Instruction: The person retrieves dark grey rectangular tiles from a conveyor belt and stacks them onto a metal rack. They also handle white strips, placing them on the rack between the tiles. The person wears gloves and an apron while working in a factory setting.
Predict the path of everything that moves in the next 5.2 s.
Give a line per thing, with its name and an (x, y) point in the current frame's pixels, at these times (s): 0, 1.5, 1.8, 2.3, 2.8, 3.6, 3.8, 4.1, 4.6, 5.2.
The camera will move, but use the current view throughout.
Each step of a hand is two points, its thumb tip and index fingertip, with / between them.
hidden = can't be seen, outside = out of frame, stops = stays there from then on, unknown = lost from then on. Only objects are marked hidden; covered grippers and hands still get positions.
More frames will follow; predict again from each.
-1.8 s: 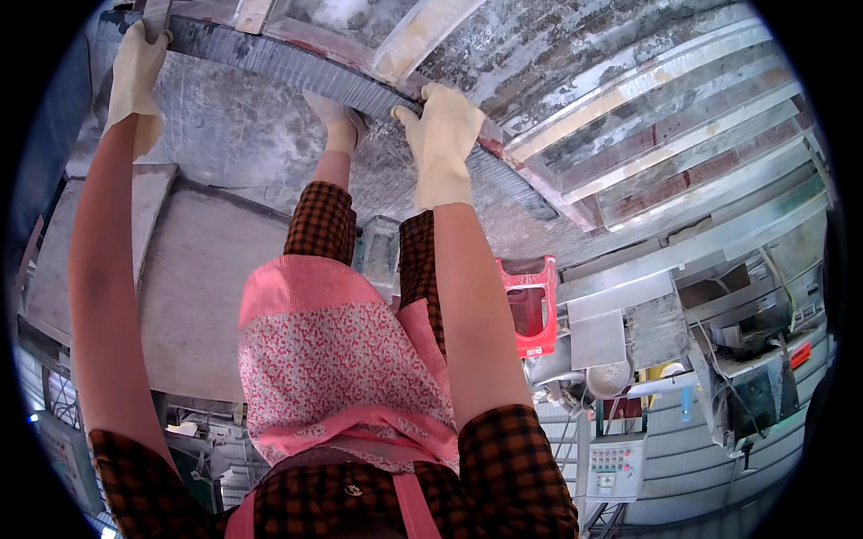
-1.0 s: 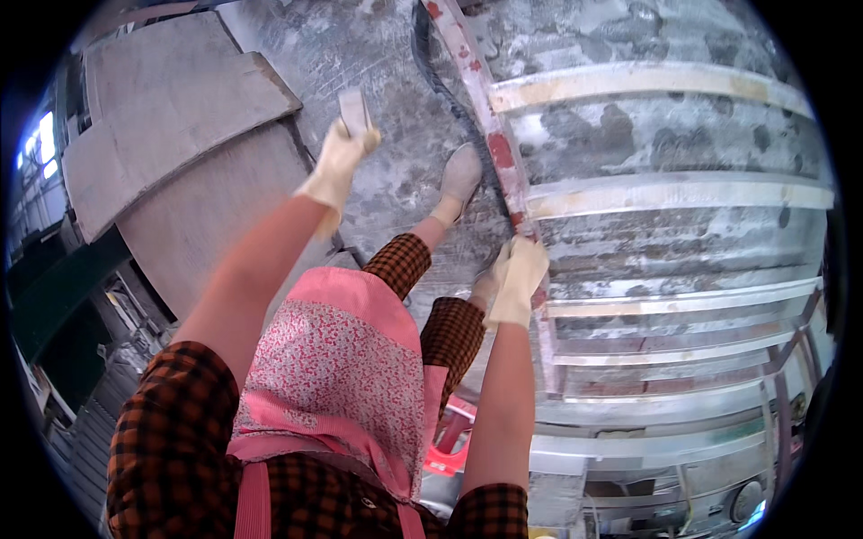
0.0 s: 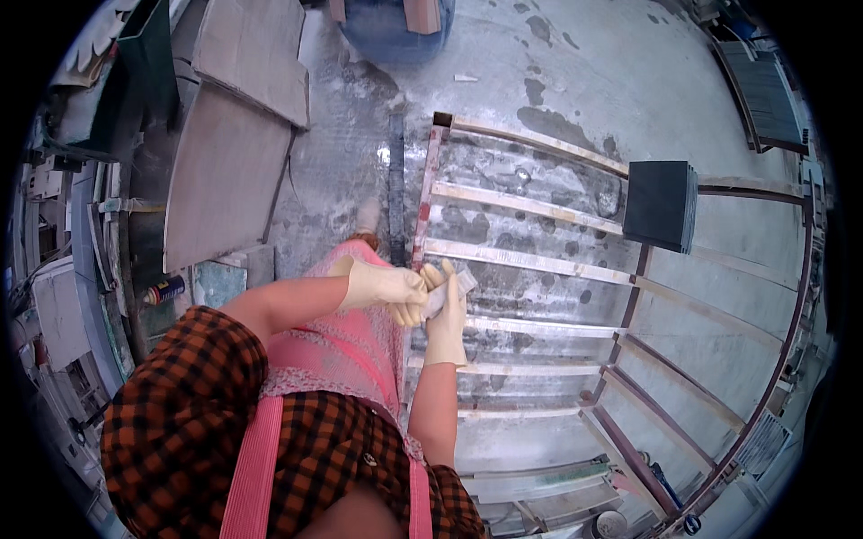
short white rectangular strip: (449, 292) (483, 125) (496, 120) (463, 210) (451, 177) (451, 194) (452, 194) (452, 193) (452, 190) (415, 215)
white tapered strip: hidden (444, 86) (413, 133) (449, 127) (434, 124) (443, 111) (446, 109) (452, 106) (463, 99) (448, 85)
left hand: (427, 303)/(413, 307) (443, 84)/(437, 85) (430, 117)/(435, 121) (449, 121)/(454, 130) (423, 106)/(421, 98) (426, 109)/(423, 115) (425, 108)/(422, 114) (428, 108)/(425, 114) (436, 110)/(429, 114) (330, 132)/(323, 146)
right hand: (455, 275)/(443, 265) (481, 129)/(490, 125) (490, 120)/(491, 122) (458, 205)/(452, 208) (445, 173)/(437, 174) (445, 190)/(437, 192) (445, 190)/(437, 193) unknown

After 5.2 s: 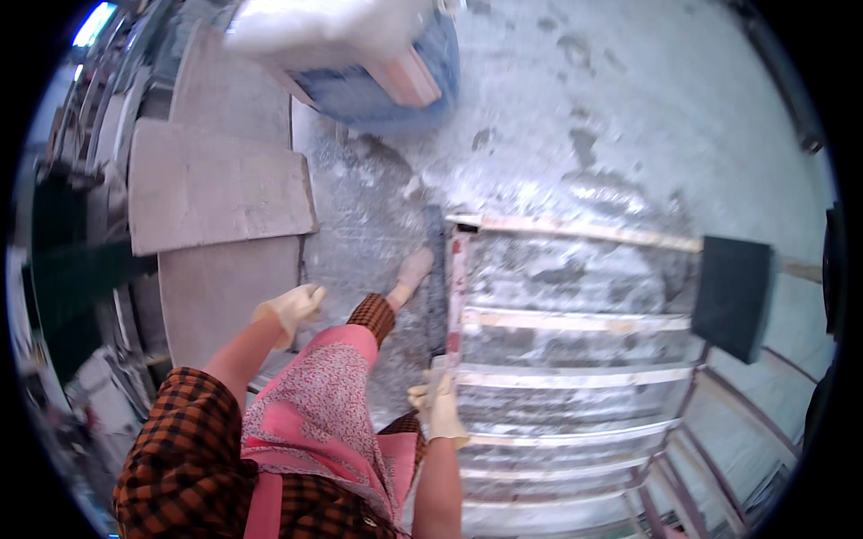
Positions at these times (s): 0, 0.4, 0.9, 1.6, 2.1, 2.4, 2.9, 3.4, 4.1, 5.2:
short white rectangular strip: (437, 375) (494, 409) (483, 440) (367, 462) (357, 480) (384, 494) (381, 509) stops
left hand: (326, 292)/(324, 300) (301, 387)/(309, 389) (213, 402)/(208, 387) (172, 445)/(167, 443) (193, 494)/(176, 489) (177, 477)/(171, 478) unknown
right hand: (450, 368)/(426, 374) (490, 418)/(484, 414) (474, 439)/(481, 435) (348, 451)/(361, 450) (346, 485)/(360, 475) (377, 493)/(387, 488) (377, 511)/(384, 504) (379, 514)/(384, 508) (385, 515)/(388, 509) (387, 519)/(390, 509)

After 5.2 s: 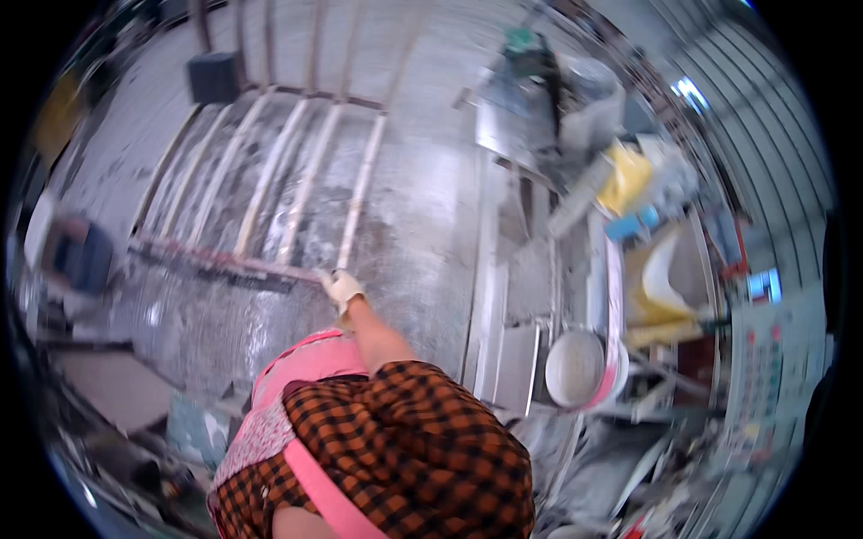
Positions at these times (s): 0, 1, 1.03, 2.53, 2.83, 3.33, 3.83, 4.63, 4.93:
short white rectangular strip: (324, 278) (184, 434) (184, 445) hidden hidden hidden hidden hidden hidden
dark grey rectangular tile: outside outside outside outside outside outside (200, 388) (317, 336) (291, 330)
left hand: (187, 419)/(197, 414) outside outside outside outside outside outside unknown
right hand: (318, 271)/(331, 279) (187, 437)/(187, 436) (185, 445)/(185, 445) outside outside outside (214, 400)/(211, 391) (315, 329)/(309, 328) (286, 321)/(281, 320)

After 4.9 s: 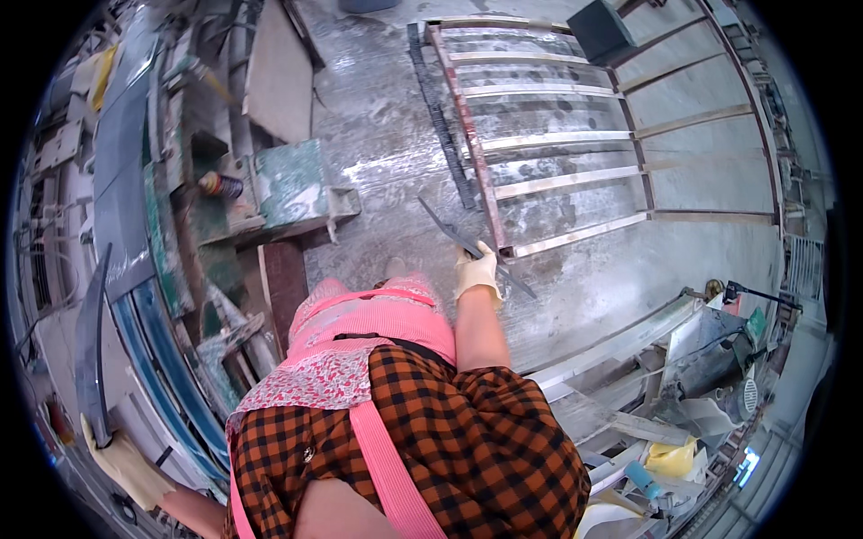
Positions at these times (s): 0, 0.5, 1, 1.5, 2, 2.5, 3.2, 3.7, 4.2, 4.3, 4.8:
dark grey rectangular tile: (472, 248) (542, 218) (565, 164) (580, 122) (591, 90) (584, 91) (567, 55) stops
dark grey rectangular tile: (94, 344) (275, 45) (386, 19) (362, 40) outside outside (510, 9) (519, 19) (528, 16) (533, 15) (556, 29)
left hand: (101, 424)/(81, 407) (227, 107)/(217, 81) (390, 18)/(399, 19) (384, 29)/(391, 30) (434, 1)/(444, 3) outside (496, 11)/(492, 17) (505, 19)/(499, 27) (525, 21)/(515, 25) (530, 22)/(521, 24) (544, 17)/(553, 20)
right hand: (482, 243)/(477, 236) (516, 166)/(511, 162) (441, 65)/(437, 67) (466, 47)/(462, 50) (537, 40)/(533, 43) (586, 66)/(585, 71) (581, 44)/(580, 45) (580, 37)/(581, 39) (588, 32)/(592, 34) (578, 37)/(569, 46) (575, 57)/(568, 58)

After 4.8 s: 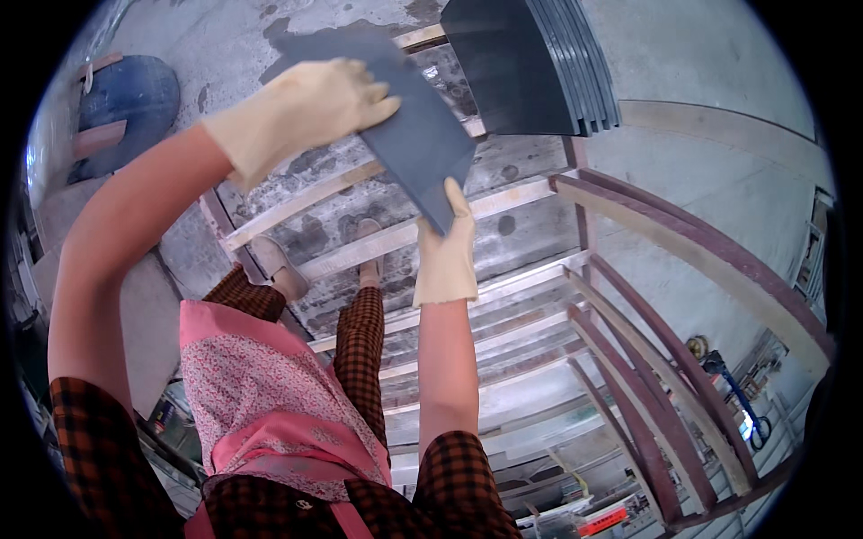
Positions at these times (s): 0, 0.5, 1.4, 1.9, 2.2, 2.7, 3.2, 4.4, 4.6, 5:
dark grey rectangular tile: (398, 119) (446, 82) (493, 59) stops
left hand: (350, 106)/(384, 93) (407, 33)/(438, 30) (314, 248)/(321, 231) (314, 284)/(315, 264) (167, 261)/(168, 244) (245, 374)/(251, 375) (239, 370)/(246, 369) (198, 360)/(205, 354) (187, 363)/(191, 360) (150, 359)/(156, 357)
right hand: (453, 182)/(443, 174) (473, 131)/(465, 126) (442, 293)/(440, 302) (444, 327)/(440, 332) (464, 325)/(461, 327) (486, 280)/(483, 286) (462, 231)/(463, 235) (484, 234)/(484, 243) (488, 247)/(477, 261) (483, 266)/(475, 281)

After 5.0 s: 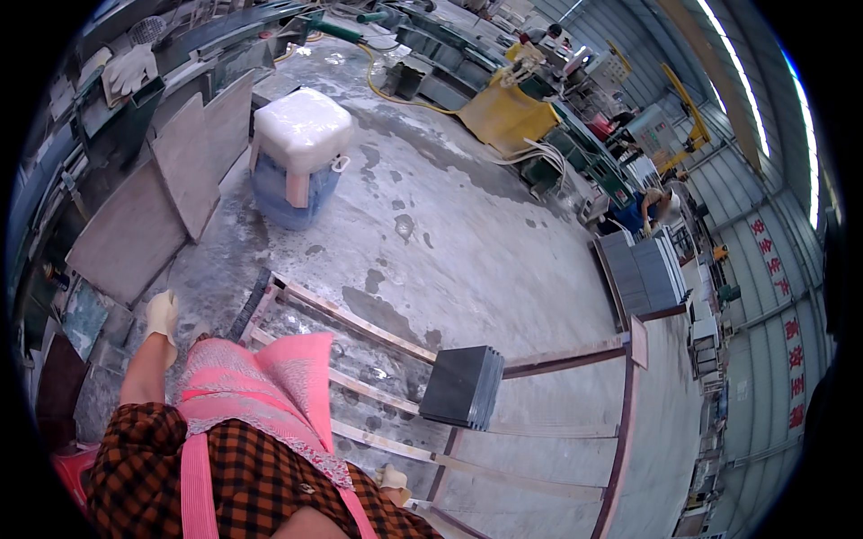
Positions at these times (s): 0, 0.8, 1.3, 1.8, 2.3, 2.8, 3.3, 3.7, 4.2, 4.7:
left hand: (173, 295)/(170, 299) (165, 269)/(167, 276) (159, 271)/(161, 279) (187, 222)/(192, 230) (322, 142)/(327, 148) (370, 138)/(368, 148) (422, 148)/(417, 157) (449, 148)/(442, 155) (460, 158)/(454, 163) (509, 152)/(501, 156)
right hand: (387, 464)/(377, 469) (382, 361)/(371, 371) (362, 419)/(350, 429) (380, 368)/(370, 376) (413, 292)/(404, 303) (453, 307)/(440, 311) (482, 311)/(470, 313) (498, 297)/(488, 300) (555, 223)/(548, 229) (560, 235)/(557, 241)

